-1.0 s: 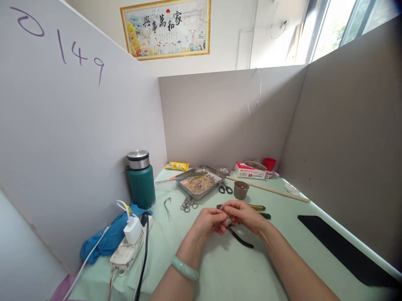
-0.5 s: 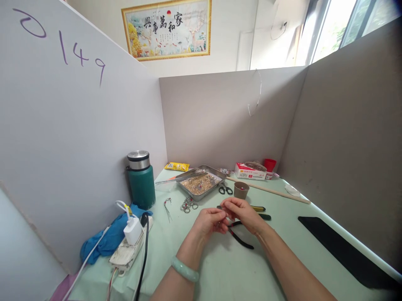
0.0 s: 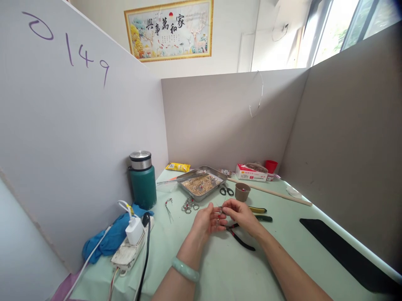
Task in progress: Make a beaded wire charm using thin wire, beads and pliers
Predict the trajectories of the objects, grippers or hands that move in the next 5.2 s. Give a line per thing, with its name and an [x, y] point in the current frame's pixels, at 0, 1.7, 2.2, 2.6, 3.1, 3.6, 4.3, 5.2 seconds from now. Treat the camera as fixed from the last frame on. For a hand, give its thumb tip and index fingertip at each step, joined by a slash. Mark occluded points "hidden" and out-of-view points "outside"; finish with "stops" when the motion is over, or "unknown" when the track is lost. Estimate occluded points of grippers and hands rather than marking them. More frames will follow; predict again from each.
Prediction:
small beaded wire charm: [221, 211] [215, 217] [215, 216] [214, 215] [217, 211] [205, 207] [206, 206] [218, 211]
left hand: [214, 202]/[222, 210] [217, 210]/[217, 210] [215, 208]/[216, 209] [214, 207]/[217, 208] [217, 209]/[217, 209] [207, 204]/[207, 209] [207, 203]/[207, 207] [220, 210]/[218, 213]
right hand: [224, 208]/[224, 210] [236, 183]/[240, 184] [239, 187]/[241, 186] [238, 186]/[241, 188] [239, 180]/[237, 182] [201, 187]/[202, 186] [208, 179]/[210, 183] [227, 195]/[225, 196]

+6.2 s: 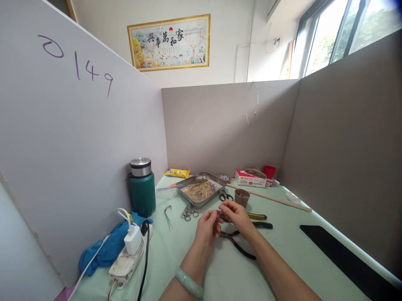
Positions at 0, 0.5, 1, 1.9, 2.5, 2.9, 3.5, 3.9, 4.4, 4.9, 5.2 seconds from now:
left hand: [218, 210]/[221, 213] [218, 211]/[222, 216] [213, 209]/[216, 212] [216, 216]/[220, 219] [214, 216]/[218, 220] [214, 211]/[214, 215] [216, 212]/[216, 212] [217, 217]/[219, 219] [216, 214]/[218, 216] [219, 213]/[220, 221] [217, 213]/[219, 223]
right hand: [222, 206]/[221, 210] [222, 206]/[223, 212] [220, 215]/[222, 222] [221, 212]/[221, 217] [217, 212]/[218, 216] [217, 211]/[219, 217] [222, 208]/[221, 210] [221, 212]/[219, 215] [221, 206]/[219, 209] [221, 214]/[216, 212] [220, 215]/[217, 216]

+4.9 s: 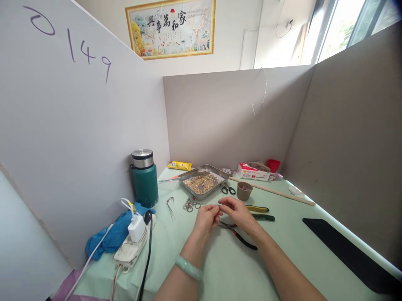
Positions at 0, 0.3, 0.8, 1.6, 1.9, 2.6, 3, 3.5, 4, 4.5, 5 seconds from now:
small beaded wire charm: [219, 206] [218, 206] [217, 209] [218, 207] [219, 208] [216, 208] [215, 207] [215, 208] [225, 223] [219, 208] [219, 205]
left hand: [222, 205]/[222, 212] [220, 204]/[221, 215] [217, 207]/[219, 213] [217, 203]/[218, 209] [221, 208]/[220, 216] [219, 200]/[217, 202] [216, 199]/[218, 204] [216, 201]/[213, 205] [226, 224]/[223, 226] [222, 212]/[221, 215] [222, 205]/[219, 210]
right hand: [223, 206]/[219, 204] [222, 206]/[219, 208] [221, 211]/[219, 215] [222, 206]/[217, 209] [223, 207]/[221, 212] [216, 213]/[217, 214] [215, 211]/[218, 217] [219, 211]/[220, 215] [226, 213]/[227, 219] [222, 207]/[224, 211] [223, 200]/[218, 199]

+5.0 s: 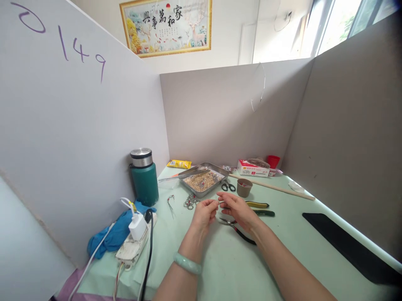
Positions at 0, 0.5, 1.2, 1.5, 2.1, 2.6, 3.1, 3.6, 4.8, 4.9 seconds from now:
green and yellow pliers: [253, 208] [253, 208] [253, 208] [253, 208] [253, 208] [253, 208] [253, 208] [253, 208] [249, 203] [242, 203]
small beaded wire charm: [219, 202] [222, 206] [221, 203] [223, 203] [225, 202] [227, 206] [224, 204] [221, 201] [214, 199] [213, 197]
left hand: [221, 202]/[219, 207] [224, 208]/[221, 212] [222, 202]/[225, 205] [223, 201]/[227, 208] [220, 199]/[228, 208] [225, 207]/[230, 211] [225, 204]/[229, 209] [221, 202]/[219, 206] [215, 199]/[214, 200] [213, 197]/[213, 199]
right hand: [223, 197]/[217, 196] [223, 203]/[223, 206] [229, 192]/[221, 194] [227, 196]/[224, 199] [232, 193]/[229, 194] [230, 195]/[229, 196] [225, 199]/[224, 202] [229, 196]/[225, 198] [244, 202]/[242, 204] [242, 200]/[235, 205]

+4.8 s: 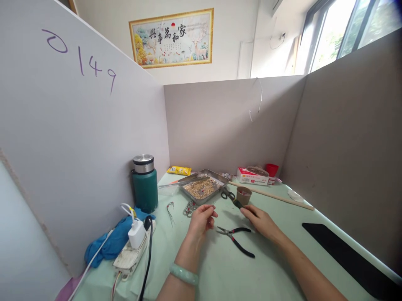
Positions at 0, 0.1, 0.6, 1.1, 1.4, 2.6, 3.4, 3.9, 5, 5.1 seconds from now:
green and yellow pliers: [247, 211] [241, 211] [236, 224] [237, 229] [238, 230] [242, 234] [241, 237] [243, 239] [252, 248] [252, 251]
small beaded wire charm: [214, 207] [213, 204] [209, 199] [213, 200] [213, 199] [220, 209] [218, 212] [221, 213] [225, 214] [224, 216]
left hand: [214, 207]/[214, 208] [212, 205]/[213, 206] [209, 200]/[208, 201] [211, 202]/[211, 204] [211, 202]/[212, 204] [221, 210]/[220, 213] [220, 215]/[218, 217] [224, 215]/[223, 219] [228, 218]/[225, 222] [227, 219]/[224, 224]
right hand: [243, 211]/[241, 212] [241, 209]/[235, 213] [242, 239]/[233, 227] [242, 247]/[230, 221] [244, 250]/[232, 223] [245, 248]/[234, 234] [243, 252]/[232, 232] [241, 252]/[235, 232] [248, 260]/[235, 235] [246, 265]/[233, 246]

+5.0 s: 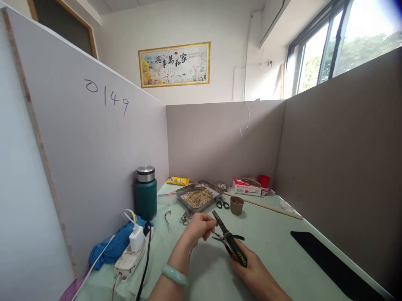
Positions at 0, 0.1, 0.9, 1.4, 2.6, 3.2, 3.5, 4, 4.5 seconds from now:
left hand: [218, 223]/[216, 227] [217, 223]/[215, 228] [220, 226]/[217, 229] [216, 221]/[214, 224] [217, 222]/[213, 221] [218, 221]/[214, 219] [217, 219]/[212, 219] stops
right hand: [234, 260]/[225, 239] [231, 264]/[222, 249] [236, 262]/[228, 246] [237, 264]/[232, 260] [237, 261]/[230, 252] [237, 259]/[231, 246] [238, 262]/[230, 257] [236, 263]/[230, 260] [232, 258]/[228, 257]

